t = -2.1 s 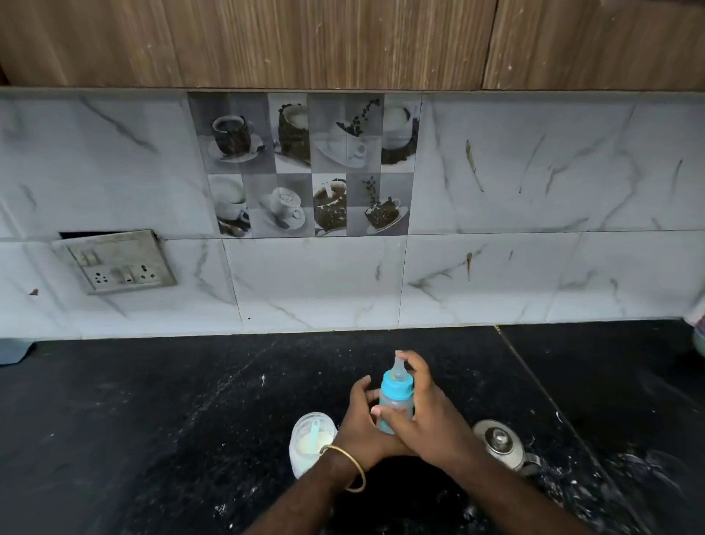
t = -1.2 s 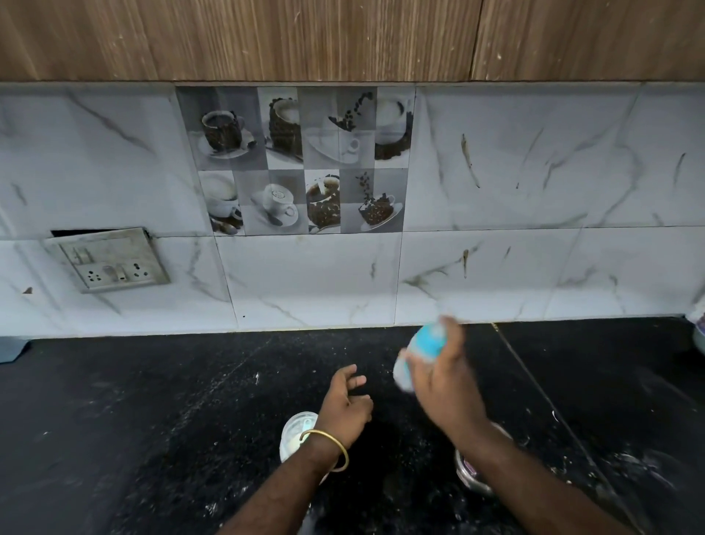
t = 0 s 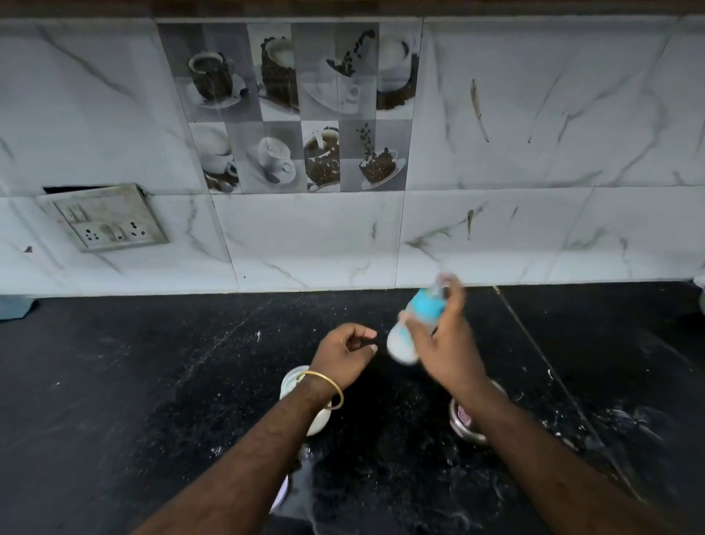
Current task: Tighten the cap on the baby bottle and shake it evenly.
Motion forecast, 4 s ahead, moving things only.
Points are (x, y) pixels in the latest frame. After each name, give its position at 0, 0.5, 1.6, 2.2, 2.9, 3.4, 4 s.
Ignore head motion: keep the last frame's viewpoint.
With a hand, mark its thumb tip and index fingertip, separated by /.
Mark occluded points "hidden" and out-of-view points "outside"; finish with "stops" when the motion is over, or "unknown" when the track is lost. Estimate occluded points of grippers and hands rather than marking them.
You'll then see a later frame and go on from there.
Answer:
baby bottle with blue collar: (416, 323) (400, 370) (408, 355) (404, 370) (404, 376) (394, 361) (393, 329)
left hand: (373, 349)/(376, 337) (361, 344)/(362, 330) (365, 340)/(363, 327) (365, 335)/(364, 323) (369, 337)/(369, 326) (406, 407)/(375, 338) (404, 383)/(376, 330)
right hand: (405, 314)/(441, 276) (384, 357)/(399, 309) (397, 349)/(412, 309) (388, 361)/(396, 314) (390, 368)/(400, 322) (383, 354)/(406, 313) (376, 329)/(398, 274)

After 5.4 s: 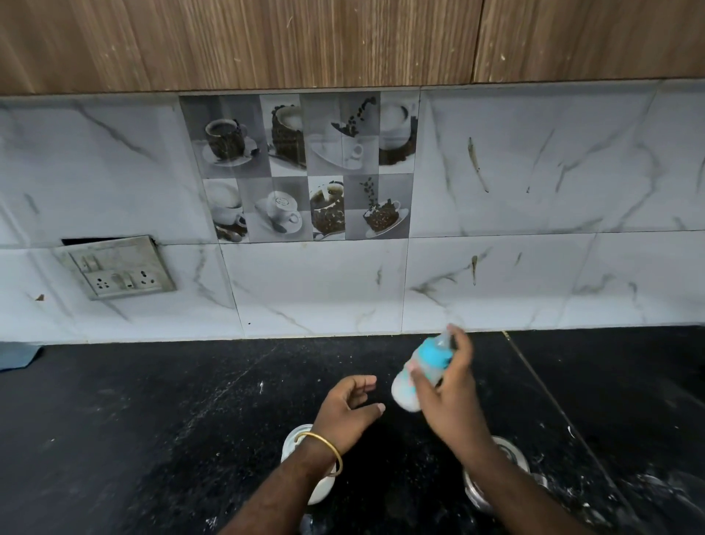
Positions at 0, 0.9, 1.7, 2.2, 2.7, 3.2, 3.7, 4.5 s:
baby bottle with blue collar: (423, 372) (417, 398) (417, 388) (406, 418) (396, 408) (415, 381) (426, 371) (409, 430)
left hand: (382, 410)/(376, 381) (386, 401)/(382, 379) (383, 407)/(380, 385) (421, 465)/(397, 405) (401, 444)/(383, 395) (400, 453)/(366, 376) (372, 425)/(362, 378) (368, 410)/(364, 369)
right hand: (412, 368)/(450, 328) (405, 392)/(425, 347) (407, 388)/(434, 344) (395, 416)/(418, 368) (380, 414)/(407, 356) (406, 380)/(433, 328) (417, 371)/(450, 330) (396, 424)/(397, 370)

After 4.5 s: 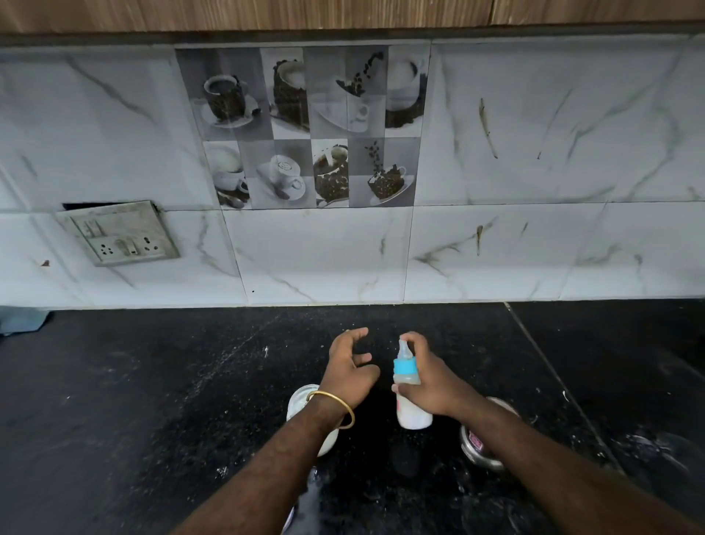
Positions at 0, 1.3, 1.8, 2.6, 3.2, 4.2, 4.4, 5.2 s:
baby bottle with blue collar: (410, 389) (397, 343) (434, 312) (410, 382) (411, 392) (419, 368) (416, 385) (443, 336)
left hand: (370, 371)/(366, 332) (400, 396)/(388, 352) (370, 375)/(372, 347) (382, 353)/(378, 342) (385, 354)/(380, 342) (382, 359)/(376, 348) (383, 357)/(377, 346) (399, 361)/(392, 352)
right hand: (397, 384)/(399, 334) (378, 344)/(402, 287) (416, 315)/(462, 280) (392, 378)/(403, 328) (396, 382)/(406, 336) (407, 358)/(428, 317) (403, 366)/(421, 328) (438, 325)/(467, 291)

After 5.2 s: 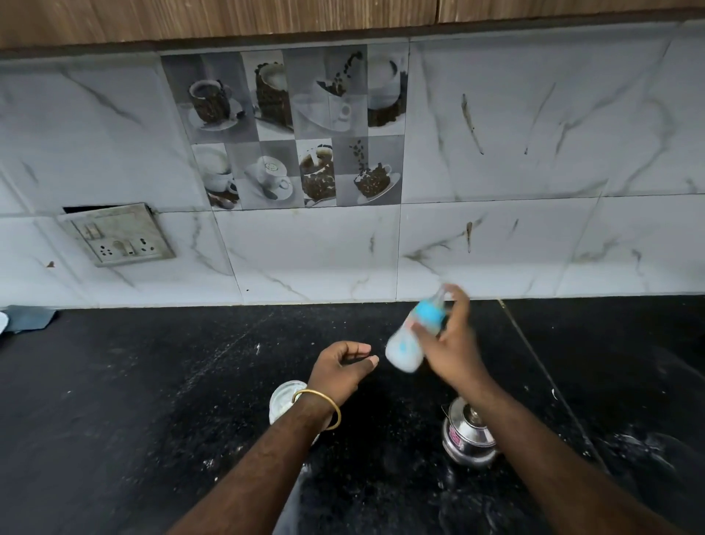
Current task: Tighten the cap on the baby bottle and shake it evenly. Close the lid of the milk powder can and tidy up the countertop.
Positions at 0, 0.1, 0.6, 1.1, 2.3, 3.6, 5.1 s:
baby bottle with blue collar: (416, 333) (437, 313) (411, 375) (411, 354) (392, 386) stops
round pale lavender lid: (257, 504) (257, 504) (257, 504) (257, 504) (257, 504) (221, 424) (278, 416)
clear milk powder jar: (292, 408) (292, 408) (292, 408) (292, 408) (292, 408) (283, 422) (295, 427)
left hand: (375, 358)/(370, 349) (377, 359)/(371, 350) (376, 360)/(370, 352) (359, 359)/(356, 351) (329, 356)/(326, 346) (228, 395)/(235, 404) (303, 448)/(292, 395)
right hand: (414, 322)/(444, 288) (424, 310)/(464, 281) (401, 368)/(414, 327) (405, 350)/(440, 317) (371, 381)/(419, 342) (264, 401)/(249, 371) (290, 415)/(277, 417)

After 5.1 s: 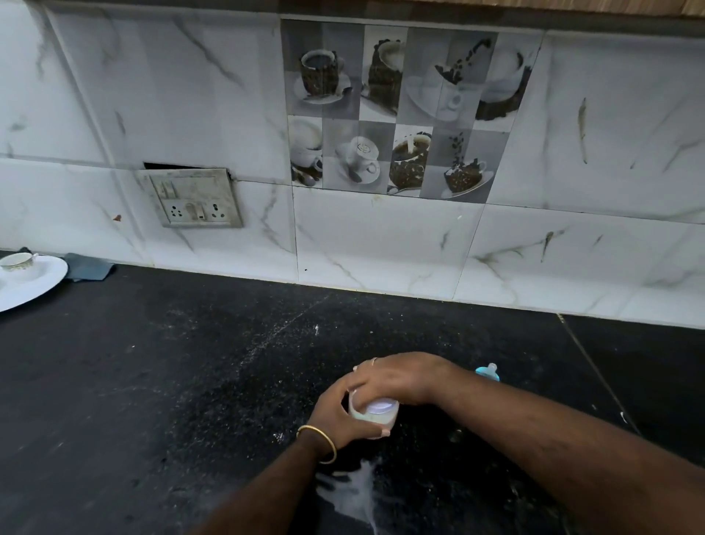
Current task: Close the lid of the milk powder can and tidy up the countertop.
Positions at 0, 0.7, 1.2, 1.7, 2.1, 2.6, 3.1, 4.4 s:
baby bottle with blue collar: (486, 377) (486, 377) (486, 377) (486, 377) (491, 391) (537, 398) (516, 395) (475, 394)
round pale lavender lid: (377, 402) (377, 394) (382, 394) (378, 397) (390, 397) (398, 398) (398, 398) (407, 400)
clear milk powder jar: (373, 414) (379, 414) (378, 414) (376, 412) (387, 415) (395, 416) (396, 415) (403, 418)
left hand: (388, 436)/(372, 381) (377, 444)/(377, 387) (383, 444)/(383, 385) (389, 443)/(381, 393) (402, 444)/(385, 374) (408, 435)/(393, 382) (408, 435)/(393, 383) (418, 430)/(400, 372)
right hand: (380, 402)/(364, 402) (384, 421)/(376, 373) (378, 419)/(363, 373) (363, 420)/(370, 383) (493, 432)/(497, 375) (549, 378)/(568, 399) (510, 383)/(530, 390) (541, 456)/(537, 413)

